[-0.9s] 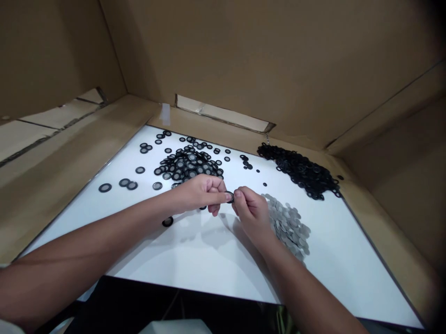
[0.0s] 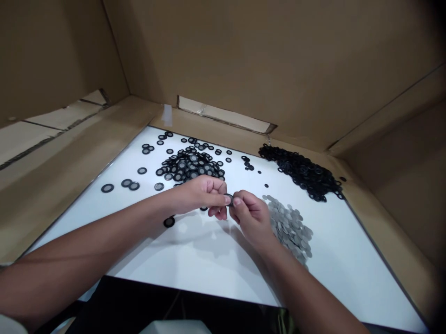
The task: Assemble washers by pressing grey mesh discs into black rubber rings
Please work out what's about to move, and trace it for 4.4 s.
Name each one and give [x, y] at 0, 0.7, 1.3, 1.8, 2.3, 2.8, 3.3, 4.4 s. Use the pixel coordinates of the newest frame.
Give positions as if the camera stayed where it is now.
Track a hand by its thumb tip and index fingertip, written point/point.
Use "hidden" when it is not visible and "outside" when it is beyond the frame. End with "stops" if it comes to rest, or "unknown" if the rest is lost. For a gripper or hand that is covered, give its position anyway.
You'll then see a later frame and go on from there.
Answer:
left hand: [233, 201]/[219, 203] [236, 200]/[225, 203] [235, 204]/[222, 206] [235, 201]/[229, 204] [233, 203]/[224, 206] [229, 206]/[217, 207] [229, 203]/[223, 207] [229, 200]/[227, 202]
right hand: [235, 198]/[238, 214] [233, 191]/[235, 209] [233, 194]/[241, 213] [232, 192]/[235, 209] [231, 194]/[230, 211] [229, 196]/[236, 214] [229, 196]/[234, 212] [225, 207]/[223, 196]

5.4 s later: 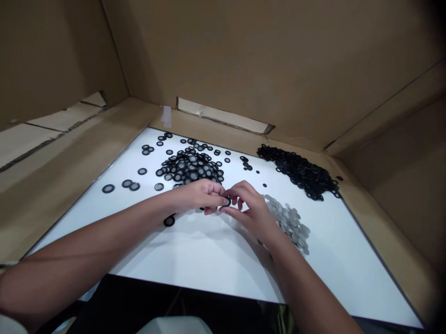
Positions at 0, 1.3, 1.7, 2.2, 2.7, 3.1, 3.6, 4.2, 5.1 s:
left hand: [229, 202]/[223, 207] [230, 195]/[235, 191] [230, 194]/[240, 195] [230, 198]/[240, 200] [228, 197]/[235, 202] [229, 196]/[234, 202] [227, 197]/[227, 199] stops
right hand: [222, 209]/[223, 198] [239, 198]/[236, 196] [237, 202]/[236, 202] [236, 202]/[232, 200] [236, 205]/[230, 203] [233, 205]/[228, 198] [230, 204]/[228, 196] [225, 206]/[226, 197] [226, 208]/[223, 194]

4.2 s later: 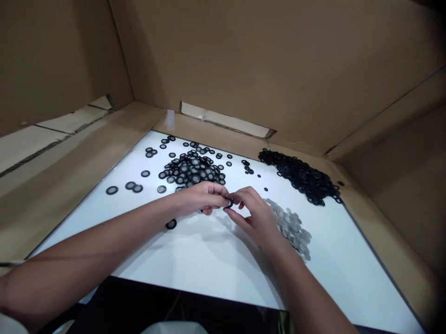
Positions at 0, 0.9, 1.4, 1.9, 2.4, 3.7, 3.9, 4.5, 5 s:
black rubber ring with grey mesh centre: [229, 203] [228, 203] [229, 203] [228, 205] [228, 206] [228, 205] [228, 207] [222, 179] hidden
left hand: [232, 204]/[228, 206] [232, 203]/[230, 205] [231, 204]/[227, 206] [232, 206]/[225, 208] [231, 206]/[223, 208] [231, 205]/[227, 206] [232, 207]/[223, 208] [222, 179]/[218, 179] [201, 156]/[205, 156]
right hand: [228, 210]/[228, 201] [228, 211]/[225, 198] [229, 209]/[226, 198] [227, 211]/[226, 201] [223, 210]/[225, 198] [224, 210]/[222, 200] [219, 213]/[223, 198] [228, 205]/[237, 185] [257, 189]/[255, 183]

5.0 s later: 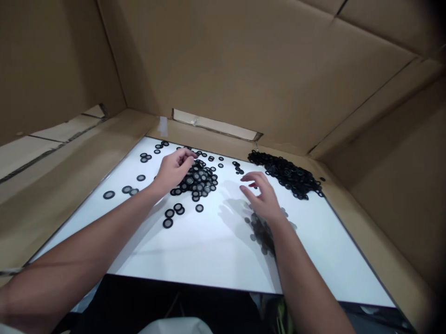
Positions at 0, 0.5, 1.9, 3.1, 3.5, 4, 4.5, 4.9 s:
black rubber ring: hidden hidden [264, 175] [222, 194] [221, 193] [221, 190] stops
left hand: [194, 159]/[197, 159] [214, 198]/[220, 200] [270, 178]/[268, 175] [224, 194]/[222, 198] [222, 191]/[221, 198] [222, 190]/[221, 195] [222, 190]/[222, 194] [223, 187]/[220, 197]
right hand: [245, 186]/[243, 181] [249, 226]/[245, 221] [301, 294]/[292, 290] [226, 191]/[225, 191] [225, 194]/[221, 192] [224, 190]/[224, 190] [224, 190]/[224, 190] [222, 192]/[226, 200]

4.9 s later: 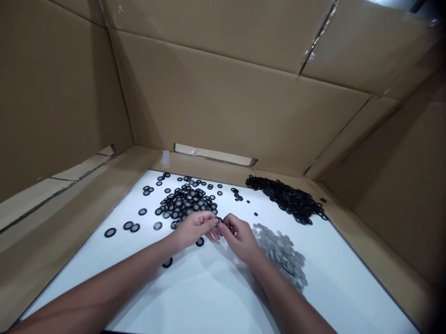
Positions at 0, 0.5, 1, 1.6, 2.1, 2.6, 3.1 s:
left hand: [222, 220]/[219, 229] [222, 223]/[220, 230] [220, 229]/[215, 234] [222, 224]/[220, 228] [222, 228]/[217, 231] [223, 218]/[218, 225] [223, 223]/[218, 227]

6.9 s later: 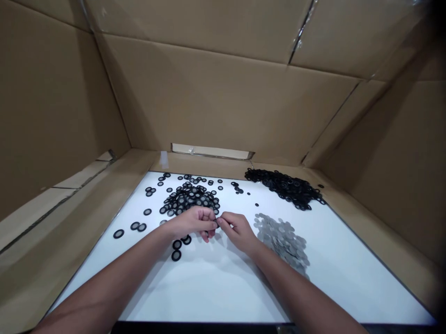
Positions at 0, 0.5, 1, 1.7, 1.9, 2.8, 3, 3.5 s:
right hand: [219, 219]/[224, 230] [222, 212]/[227, 226] [219, 217]/[227, 229] [224, 210]/[226, 225] [220, 218]/[226, 231] [220, 216]/[226, 231] [221, 215]/[224, 227] [219, 217]/[228, 229]

